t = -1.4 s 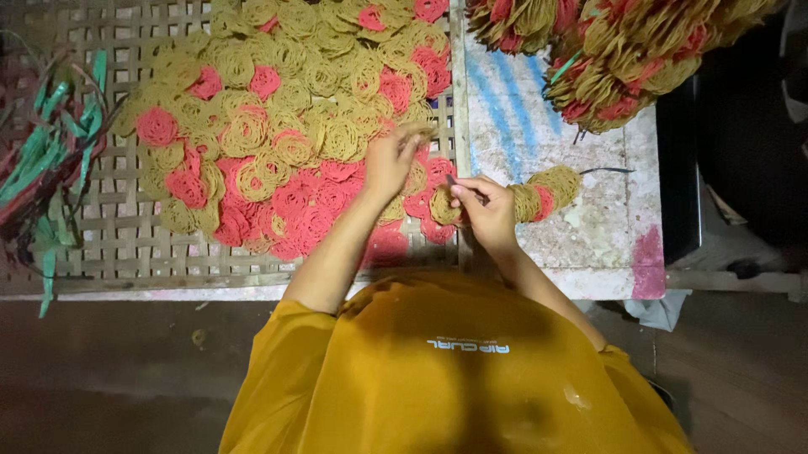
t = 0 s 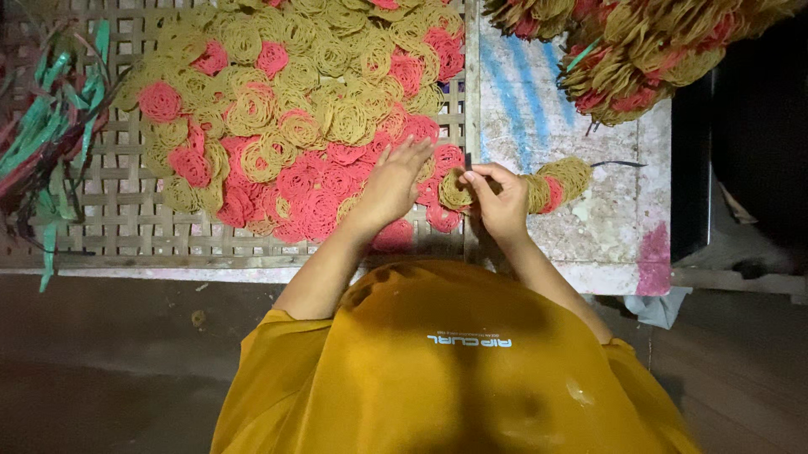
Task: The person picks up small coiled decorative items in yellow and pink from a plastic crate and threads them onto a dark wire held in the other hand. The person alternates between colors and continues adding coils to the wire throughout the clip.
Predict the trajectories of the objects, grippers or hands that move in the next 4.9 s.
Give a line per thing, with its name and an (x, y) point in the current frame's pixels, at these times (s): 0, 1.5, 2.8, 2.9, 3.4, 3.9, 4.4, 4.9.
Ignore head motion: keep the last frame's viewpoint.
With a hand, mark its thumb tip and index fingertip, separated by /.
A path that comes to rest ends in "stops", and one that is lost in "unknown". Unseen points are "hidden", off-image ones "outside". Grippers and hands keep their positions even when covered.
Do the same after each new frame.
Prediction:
yellow coil: hidden hidden (385, 149) (391, 151) (441, 162) (441, 189) (446, 191) hidden
yellow coil: hidden hidden (388, 180) (389, 195) (391, 191) (393, 187) (394, 183) (411, 167)
left hand: (412, 184)/(432, 145) (433, 172)/(438, 161) (375, 147)/(389, 137) (376, 146)/(390, 136) (423, 169)/(433, 151) (430, 176)/(445, 169) (400, 193)/(402, 174) (385, 162)/(406, 157)
right hand: (468, 173)/(464, 171) (447, 174)/(451, 175) (441, 181)/(442, 182) (438, 181)/(440, 182) (438, 176)/(440, 178) (449, 185)/(448, 172) (456, 173)/(452, 172) (430, 179)/(437, 181)

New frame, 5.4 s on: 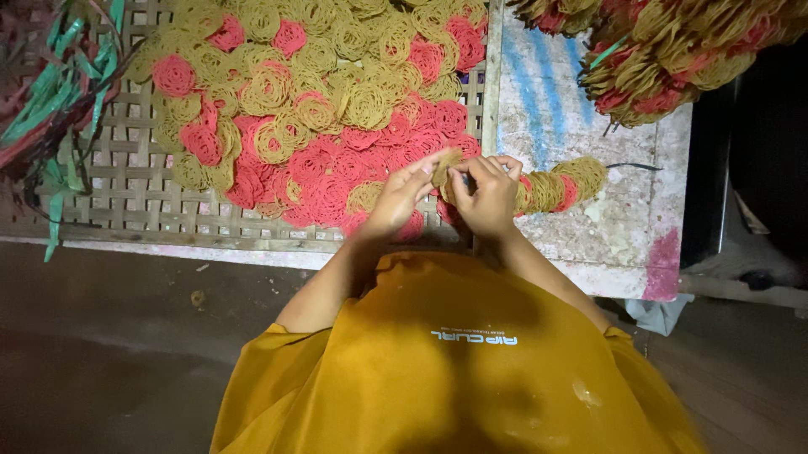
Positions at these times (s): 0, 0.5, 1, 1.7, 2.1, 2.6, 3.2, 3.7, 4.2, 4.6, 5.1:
yellow coil: (446, 169) (450, 188) (454, 186) hidden hidden hidden hidden hidden hidden hidden hidden
yellow coil: (366, 197) (366, 197) (382, 191) (434, 160) (453, 183) (458, 184) (452, 190) hidden hidden hidden hidden
yellow coil: hidden hidden hidden (359, 197) (359, 197) (360, 192) (367, 201) (424, 150) (448, 157) (449, 164) (448, 173)
left hand: (428, 164)/(447, 151) (449, 173)/(461, 172) (376, 197)/(369, 175) (423, 167)/(424, 163) (442, 167)/(450, 158) (362, 194)/(360, 171) (367, 190)/(366, 178) (411, 153)/(414, 134) (432, 170)/(446, 155) (440, 162)/(452, 146) (440, 165)/(456, 151)
right hand: (452, 170)/(458, 171) (455, 181)/(454, 170) (459, 171)/(462, 168) (445, 173)/(450, 174) (481, 169)/(484, 154) (473, 167)/(473, 165) (461, 174)/(462, 173) (442, 173)/(447, 175) (447, 170)/(451, 170) (455, 176)/(460, 176) (454, 180)/(461, 182)

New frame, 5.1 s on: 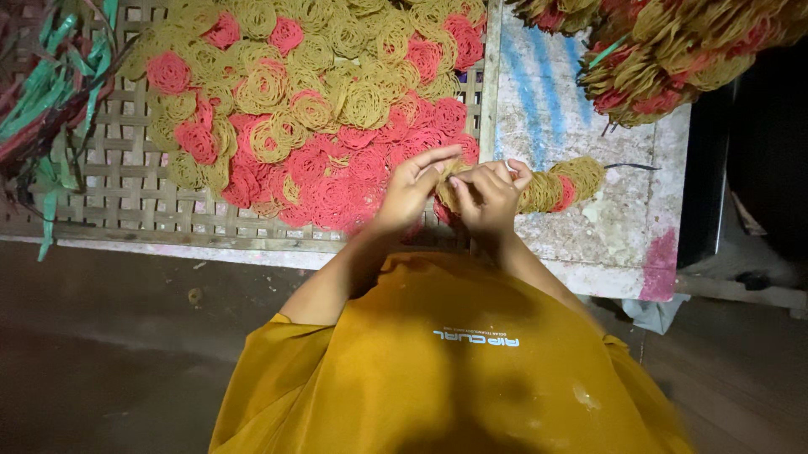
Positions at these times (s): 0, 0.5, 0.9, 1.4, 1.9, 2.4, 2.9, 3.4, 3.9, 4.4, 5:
yellow coil: (449, 173) (433, 163) (435, 164) (438, 165) (443, 169) (453, 184) (458, 183) hidden hidden hidden hidden
pink coil: hidden hidden hidden hidden hidden hidden hidden (412, 140) (450, 151) (455, 158) (464, 167)
left hand: (441, 165)/(457, 150) (426, 168)/(435, 148) (428, 164)/(438, 140) (425, 165)/(438, 142) (421, 176)/(440, 150) (442, 172)/(454, 151) (356, 149)/(361, 128) (395, 141)/(402, 133) (436, 165)/(443, 146) (438, 164)/(445, 160) (399, 194)/(415, 177)
right hand: (455, 180)/(462, 182) (450, 189)/(453, 186) (450, 186)/(451, 179) (448, 181)/(448, 174) (449, 180)/(451, 179) (488, 169)/(489, 150) (474, 169)/(471, 167) (443, 168)/(447, 171) (444, 163)/(452, 167) (476, 158)/(481, 143) (476, 158)/(477, 161)

